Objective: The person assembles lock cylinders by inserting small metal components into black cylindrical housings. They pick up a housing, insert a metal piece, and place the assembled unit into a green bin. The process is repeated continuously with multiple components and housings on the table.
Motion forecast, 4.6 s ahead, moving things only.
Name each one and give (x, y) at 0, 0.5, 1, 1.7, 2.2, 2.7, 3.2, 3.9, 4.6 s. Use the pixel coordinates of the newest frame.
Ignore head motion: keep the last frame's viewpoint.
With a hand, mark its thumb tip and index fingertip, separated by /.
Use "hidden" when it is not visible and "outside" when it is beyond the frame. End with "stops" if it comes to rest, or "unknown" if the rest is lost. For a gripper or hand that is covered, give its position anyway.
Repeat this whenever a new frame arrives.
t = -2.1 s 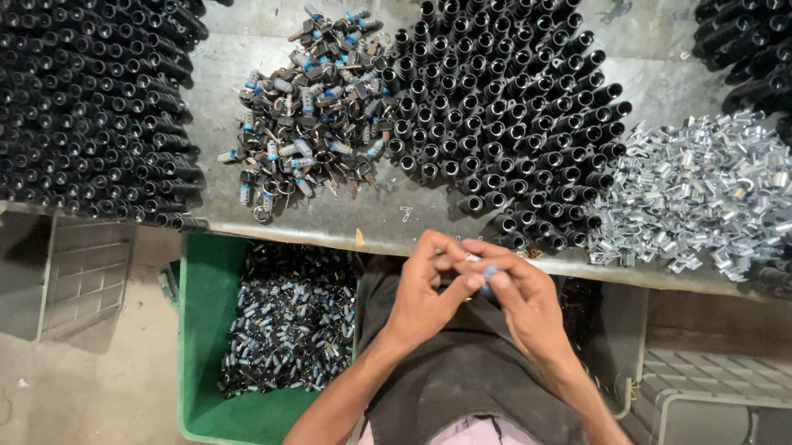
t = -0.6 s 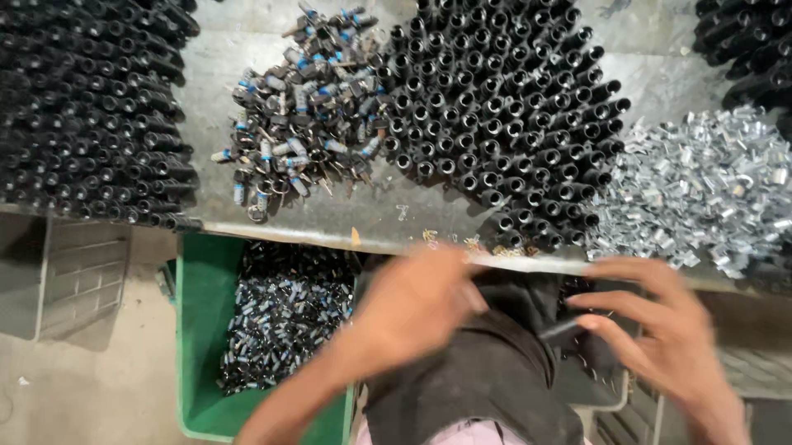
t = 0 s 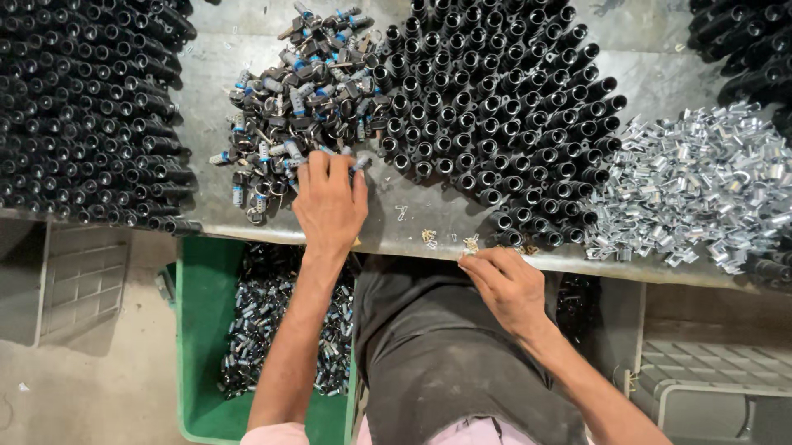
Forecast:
grey lock core with key: hidden (364, 214) (429, 264) (455, 257) (500, 268) (518, 259) (486, 261) hidden hidden
black cylindrical housing: (468, 182) (468, 182) (468, 182) (468, 182) (468, 182) (468, 229) (473, 263) hidden hidden
grey lock core with key: hidden (345, 165) (345, 165) (345, 165) (345, 165) (345, 165) (345, 165) (345, 165) (407, 235)
left hand: (362, 175)/(352, 165) (364, 218)/(366, 201) (421, 256)/(436, 250) (450, 264)/(454, 253) (494, 273)/(480, 264) (474, 236)/(474, 220) (473, 266)/(488, 252) (387, 204)/(379, 184) (408, 242)/(411, 230)
right hand: (466, 270)/(465, 259) (463, 257)/(464, 250) (467, 257)/(467, 249) (471, 264)/(473, 252) (502, 267)/(491, 260) (514, 268)/(497, 253) (484, 272)/(498, 261) (579, 331)/(566, 317) (464, 264)/(463, 256)

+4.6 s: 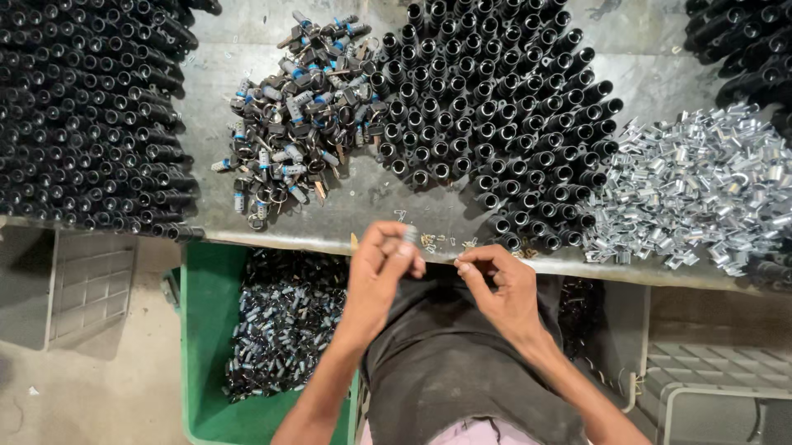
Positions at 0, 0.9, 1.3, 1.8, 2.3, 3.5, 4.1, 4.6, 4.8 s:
grey lock core with key: (407, 240) (455, 269) (480, 295) (468, 269) (469, 267) hidden hidden hidden hidden
black cylindrical housing: (420, 178) (420, 178) (418, 177) (448, 270) (461, 270) hidden hidden hidden hidden
grey lock core with key: hidden hidden hidden hidden hidden (407, 268) (445, 263) (495, 264) (493, 265)
left hand: (408, 247)/(411, 235) (449, 276)/(455, 269) (423, 186)/(414, 181) (460, 278)/(470, 256) (456, 276)/(467, 257) (405, 243)/(416, 275) (442, 274)/(444, 260) (432, 211)/(414, 200) (404, 182)/(394, 182)
right hand: (464, 267)/(463, 259) (466, 274)/(467, 256) (477, 297)/(470, 286) (477, 281)/(475, 264) (470, 279)/(485, 267) (465, 270)/(454, 252) (454, 271)/(464, 265) (502, 266)/(488, 258) (495, 263)/(480, 258)

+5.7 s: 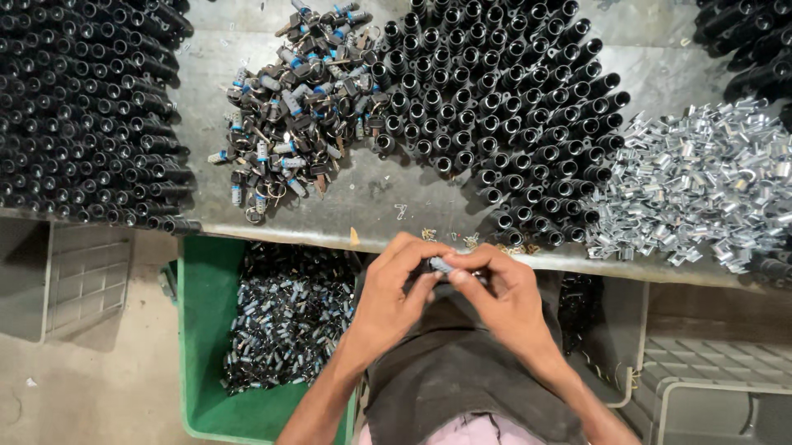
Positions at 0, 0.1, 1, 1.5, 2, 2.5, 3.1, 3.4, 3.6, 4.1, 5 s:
grey lock core with key: hidden hidden hidden (282, 168) (412, 245) (458, 248) (524, 234) (480, 237) (471, 248) (499, 260) hidden
black cylindrical housing: (443, 164) (443, 164) (443, 164) (443, 164) (443, 164) (443, 164) (449, 156) (461, 234) (460, 244) (484, 257) hidden
left hand: (429, 275)/(444, 252) (429, 268)/(446, 251) (323, 209)/(320, 196) (291, 175)/(278, 159) (412, 243)/(425, 241) (443, 247)/(453, 245) (458, 169)/(448, 162) (461, 247)/(468, 222) (451, 245)/(477, 227) (461, 275)/(486, 229) (357, 139)/(338, 133)
right hand: (456, 279)/(452, 262) (453, 284)/(452, 264) (528, 332)/(516, 276) (425, 232)/(450, 190) (459, 257)/(458, 247) (469, 253)/(481, 246) (519, 236)/(508, 232) (487, 249)/(480, 225) (480, 259)/(479, 240) (481, 270)/(484, 251) (473, 261)/(471, 249)

